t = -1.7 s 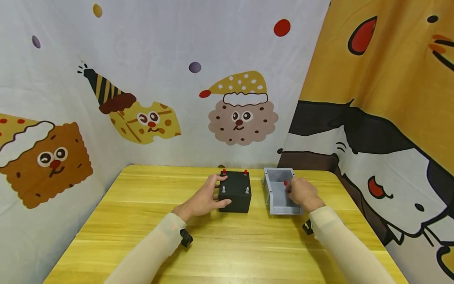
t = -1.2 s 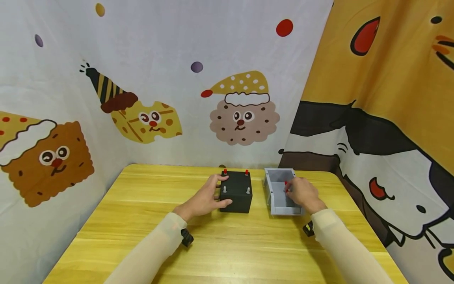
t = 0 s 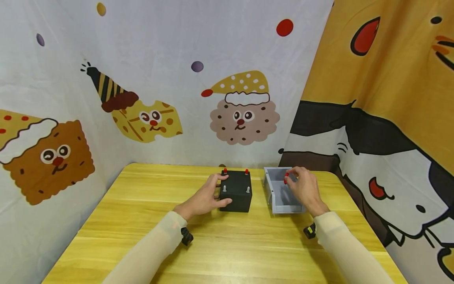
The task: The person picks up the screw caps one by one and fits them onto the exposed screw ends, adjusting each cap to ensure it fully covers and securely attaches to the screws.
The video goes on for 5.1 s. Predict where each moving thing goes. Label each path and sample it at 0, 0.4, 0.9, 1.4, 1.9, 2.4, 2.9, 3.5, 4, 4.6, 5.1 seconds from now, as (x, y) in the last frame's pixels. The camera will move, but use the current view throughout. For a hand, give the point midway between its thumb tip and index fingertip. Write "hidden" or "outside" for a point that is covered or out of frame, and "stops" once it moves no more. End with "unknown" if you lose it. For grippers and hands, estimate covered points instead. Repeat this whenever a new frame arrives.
red screw cap: (286, 178) (280, 174) (273, 178) (266, 181) (258, 183) (254, 184) (250, 185) (248, 186) stops
right hand: (289, 176) (282, 175) (274, 181) (266, 184) (259, 186) (254, 187) (250, 188) stops

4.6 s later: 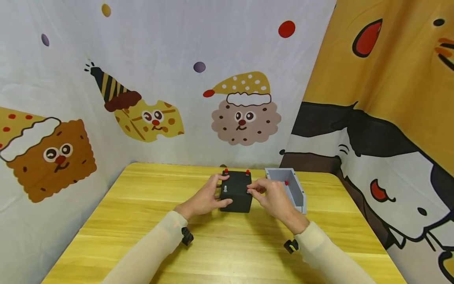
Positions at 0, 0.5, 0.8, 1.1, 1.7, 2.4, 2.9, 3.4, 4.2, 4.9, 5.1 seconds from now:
right hand: (249, 191) (249, 191) (249, 190) (249, 189) (257, 188) (267, 183) (271, 182) (278, 183) (284, 182) (286, 184) (287, 186)

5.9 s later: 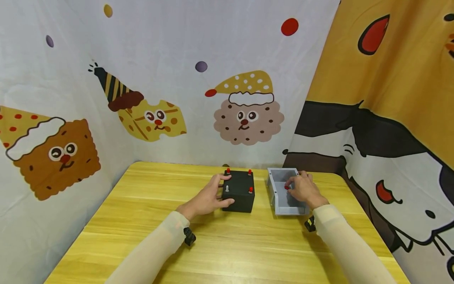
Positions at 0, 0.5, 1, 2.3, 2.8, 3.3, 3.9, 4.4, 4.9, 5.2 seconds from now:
red screw cap: (287, 187) (286, 191) (285, 191) (283, 183) (280, 183) (275, 186) (270, 185) (261, 185) (255, 186) (249, 186)
right hand: (290, 190) (288, 194) (288, 194) (284, 184) (281, 184) (275, 186) (269, 185) (261, 187) (255, 188) (249, 188)

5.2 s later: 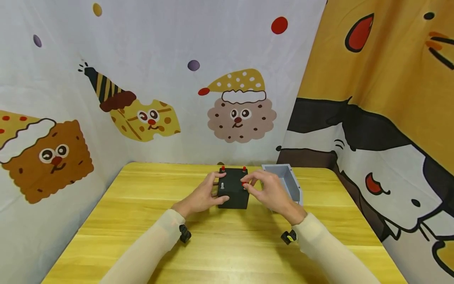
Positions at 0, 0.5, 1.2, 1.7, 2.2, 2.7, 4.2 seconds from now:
red screw cap: (244, 183) (240, 183) (233, 183) (227, 183) (224, 183) (223, 184) (222, 186)
right hand: (244, 185) (240, 185) (232, 184) (227, 184) (225, 184) stops

